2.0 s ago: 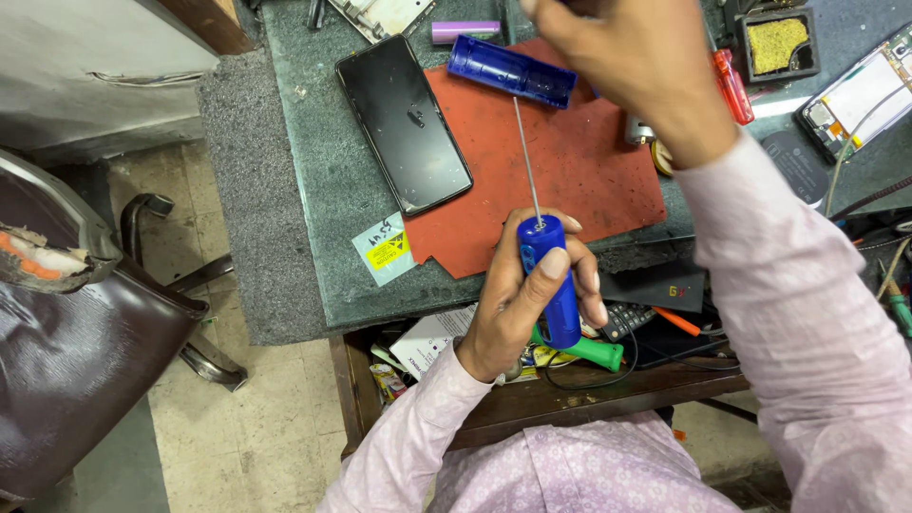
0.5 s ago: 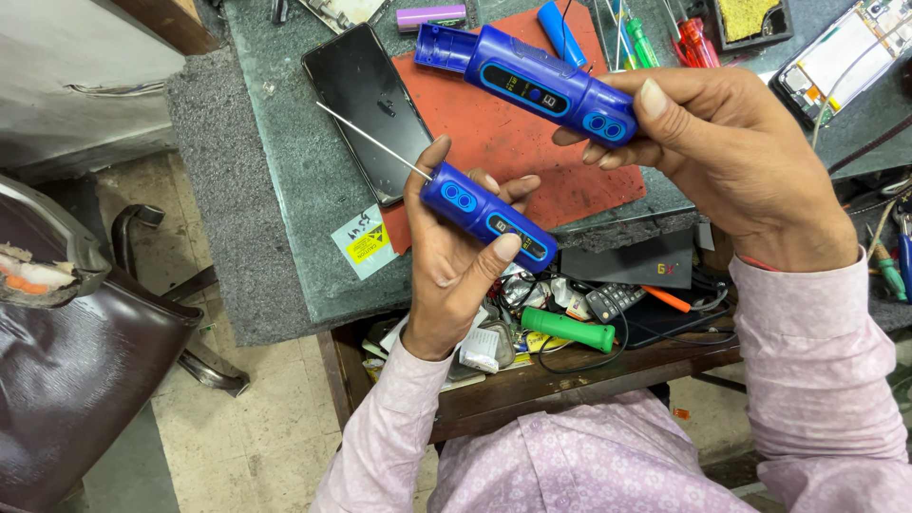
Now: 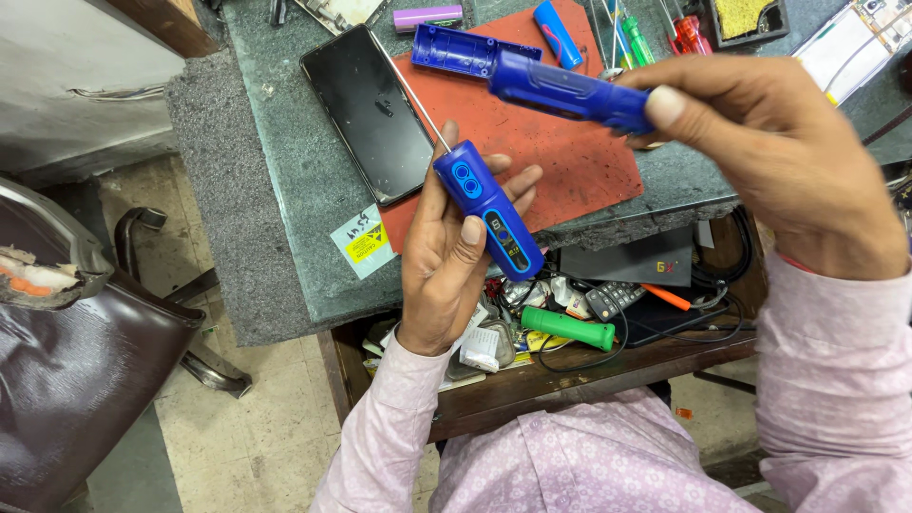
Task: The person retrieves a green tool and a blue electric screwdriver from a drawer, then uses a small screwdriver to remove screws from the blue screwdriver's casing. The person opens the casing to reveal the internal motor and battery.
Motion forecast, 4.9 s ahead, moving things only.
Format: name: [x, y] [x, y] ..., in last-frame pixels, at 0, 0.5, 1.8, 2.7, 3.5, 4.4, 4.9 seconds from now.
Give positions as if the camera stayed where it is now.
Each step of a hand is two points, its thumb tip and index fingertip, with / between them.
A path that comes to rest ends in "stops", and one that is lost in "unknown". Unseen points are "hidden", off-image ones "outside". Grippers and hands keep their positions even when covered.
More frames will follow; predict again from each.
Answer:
blue electric screwdriver with metal rod: [489, 211] [517, 229] [526, 237] [543, 252] [542, 252] [539, 256] [522, 238]
blue casing half with display and circuit board: [573, 94] [591, 219] [568, 222] [589, 227] [588, 234] [580, 242] [591, 219]
left hand: [480, 220]/[447, 130] [506, 229]/[495, 142] [526, 243]/[501, 152] [550, 292]/[538, 199] [547, 289]/[533, 188] [542, 274]/[525, 171] [518, 243]/[497, 148]
right hand: [656, 103]/[618, 86] [595, 141]/[572, 155] [583, 175]/[558, 136] [594, 261]/[593, 200] [592, 265]/[590, 207] [594, 261]/[589, 193] [611, 227]/[612, 165]

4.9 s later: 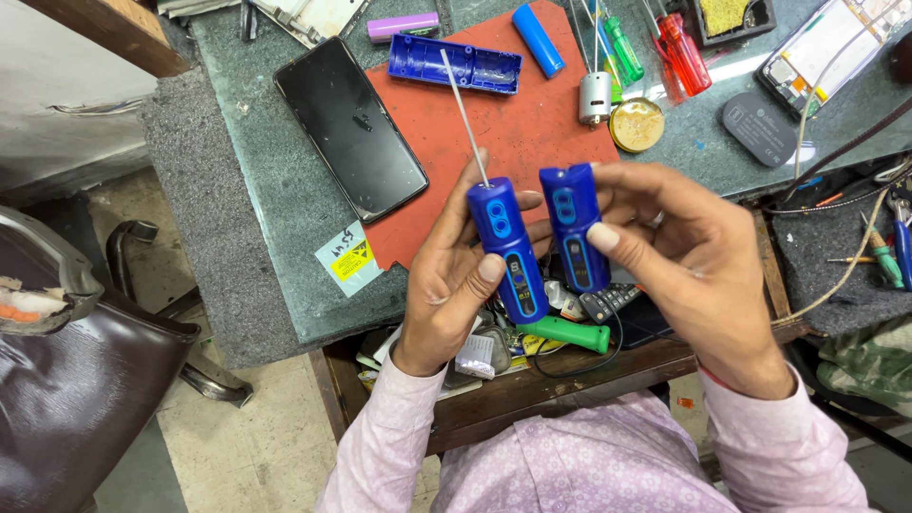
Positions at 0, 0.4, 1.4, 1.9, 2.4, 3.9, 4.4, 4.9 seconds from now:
blue electric screwdriver with metal rod: [507, 249] [494, 240] [485, 239] [503, 226] [472, 239] [447, 225] [451, 229] [442, 231]
blue casing half with display and circuit board: [576, 228] [592, 88] hidden hidden outside stops
small green-handled screwdriver: [621, 44] [621, 44] [621, 44] [621, 44] [621, 44] [615, 197] [617, 215] [644, 205]
left hand: [502, 257]/[478, 157] [481, 242]/[457, 147] [487, 246]/[455, 150] [500, 252]/[479, 183] [440, 222]/[454, 150] [401, 175]/[457, 130] [410, 185]/[456, 137] [392, 186]/[454, 139]
right hand: [597, 235]/[595, 172] [627, 83]/[607, 10] unknown

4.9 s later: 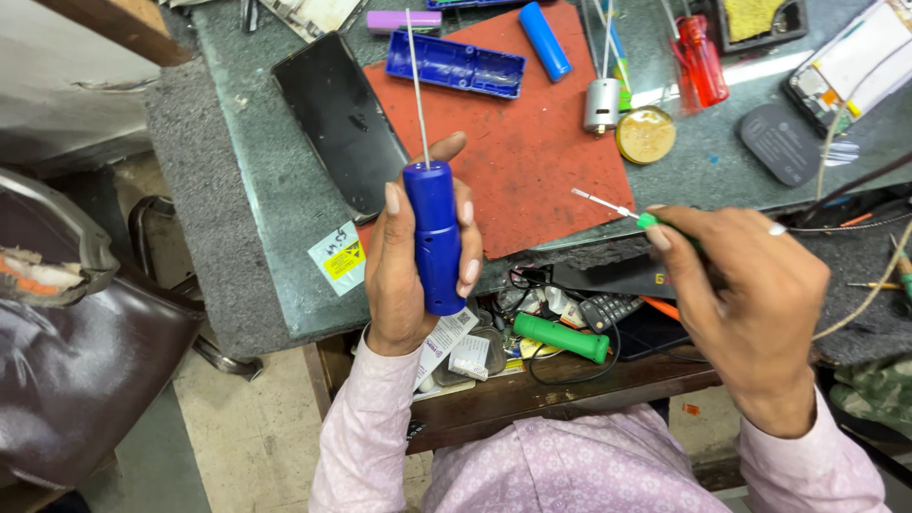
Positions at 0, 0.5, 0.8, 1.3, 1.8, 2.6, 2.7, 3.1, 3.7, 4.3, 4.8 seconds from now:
blue electric screwdriver with metal rod: [435, 237] [452, 241] [459, 240] [474, 240] [478, 238] [490, 215] [493, 210] [484, 209] [484, 218] [479, 229] [479, 231]
small green-handled screwdriver: [648, 222] [535, 269] [546, 270] [558, 258] [565, 263] [587, 248] [589, 248] [581, 232] [578, 235] [565, 243] [564, 247]
left hand: [382, 191]/[454, 141] [403, 197]/[465, 144] [413, 204]/[468, 144] [453, 209]/[475, 145] [454, 206]/[479, 147] [470, 195]/[490, 146] [474, 194]/[493, 145] [461, 185]/[487, 140] [461, 190]/[488, 144] stops
right hand: [654, 231]/[662, 218] [539, 280]/[543, 253] [548, 276]/[553, 253] [552, 260]/[562, 254] [544, 265]/[558, 249] [566, 245]/[569, 245] [569, 247]/[574, 243] [565, 244]/[573, 223] [548, 245]/[566, 220] [545, 247]/[554, 230] [541, 265]/[553, 233]

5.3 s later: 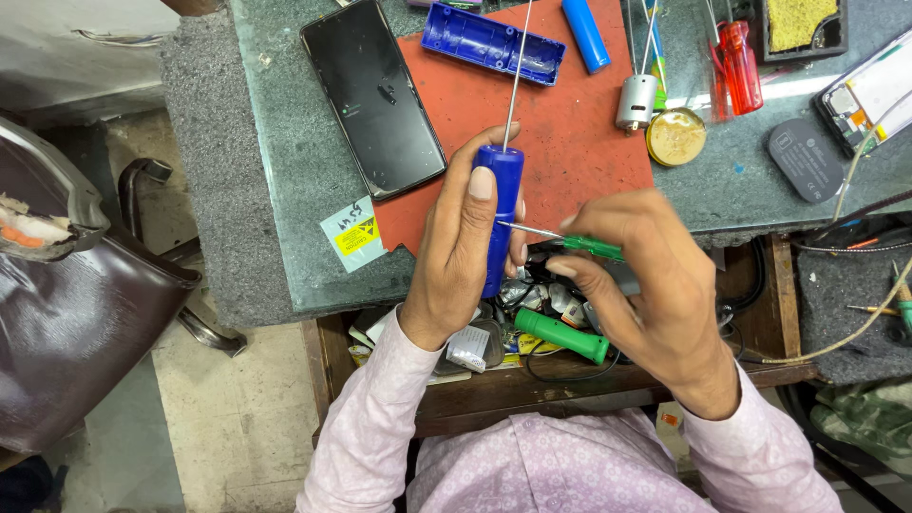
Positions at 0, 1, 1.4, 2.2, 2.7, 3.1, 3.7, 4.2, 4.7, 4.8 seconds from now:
blue electric screwdriver with metal rod: [499, 219] [495, 217] [457, 218] [471, 229] [483, 229] [497, 236] [501, 240] [498, 234] stops
small green-handled screwdriver: [584, 245] [577, 227] [603, 237] [555, 246] [572, 248] [584, 249] [591, 253] [588, 241] stops
left hand: [479, 177]/[513, 133] [476, 172]/[505, 130] [416, 155]/[496, 127] [433, 171]/[506, 148] [450, 182]/[502, 147] [475, 225]/[506, 171] [474, 234]/[514, 171] [453, 232]/[510, 161] stops
right hand: [567, 254]/[580, 231] [567, 235]/[571, 217] [578, 230]/[599, 224] [541, 246]/[562, 232] [543, 247]/[569, 234] [566, 251]/[579, 250] [566, 257]/[584, 242] [567, 245]/[582, 231] stops

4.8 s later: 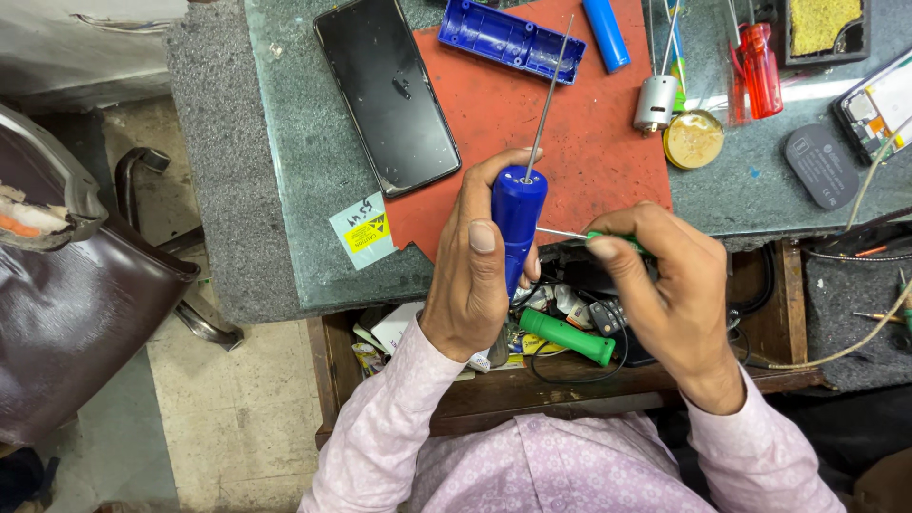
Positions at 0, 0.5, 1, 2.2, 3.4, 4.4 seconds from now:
blue electric screwdriver with metal rod: [516, 228] [509, 230] [506, 230] [463, 234] [471, 204] [485, 165]
small green-handled screwdriver: [604, 238] [602, 237] [603, 243] [600, 218] [571, 278] [588, 236]
left hand: [471, 233]/[526, 155] [471, 219]/[524, 152] [473, 201]/[519, 149] [423, 161]/[515, 159] [429, 169]/[469, 124] [455, 126]/[478, 92]
right hand: [585, 241]/[600, 230] [585, 240]/[598, 229] [575, 250]/[602, 224] [603, 220]/[639, 214] [567, 272]/[585, 268] [566, 231]/[582, 233]

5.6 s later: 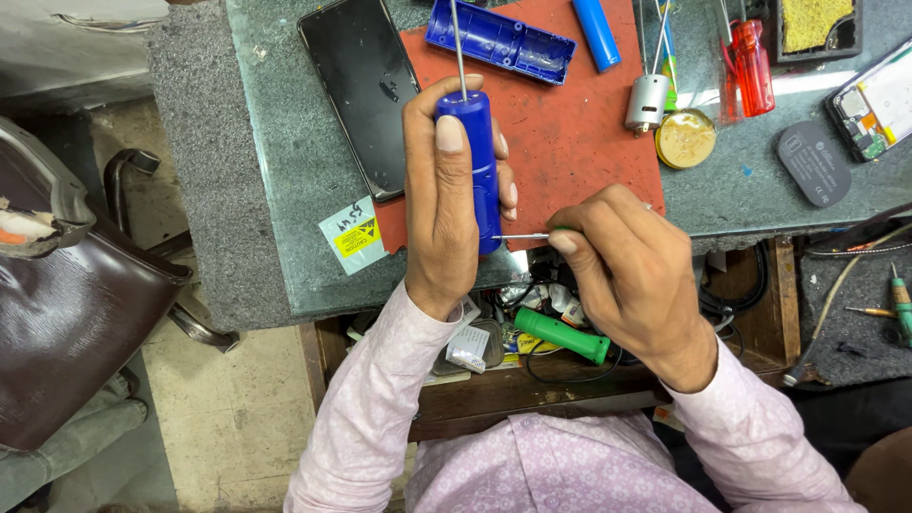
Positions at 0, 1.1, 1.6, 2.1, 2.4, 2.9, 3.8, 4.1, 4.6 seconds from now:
blue electric screwdriver with metal rod: [477, 172] [473, 172] [476, 171] [473, 172] [474, 172] [472, 172] [471, 170] [470, 171] [456, 170]
small green-handled screwdriver: [561, 235] [560, 238] [548, 239] [561, 237] [562, 238] [560, 236] [593, 235] [592, 236] [575, 235]
left hand: [444, 128]/[475, 99] [437, 126]/[472, 97] [438, 126]/[473, 97] [436, 128]/[470, 94] [435, 128]/[469, 93] [431, 126]/[465, 91] [430, 124]/[465, 85] [426, 123]/[464, 83] [401, 118]/[458, 83]
right hand: [553, 233]/[560, 228] [538, 251]/[556, 229] [540, 249]/[549, 227] [539, 254]/[552, 224] [541, 256]/[553, 227] [544, 251]/[557, 222] [558, 256]/[547, 231] [550, 253]/[541, 224] [571, 245]/[579, 231]

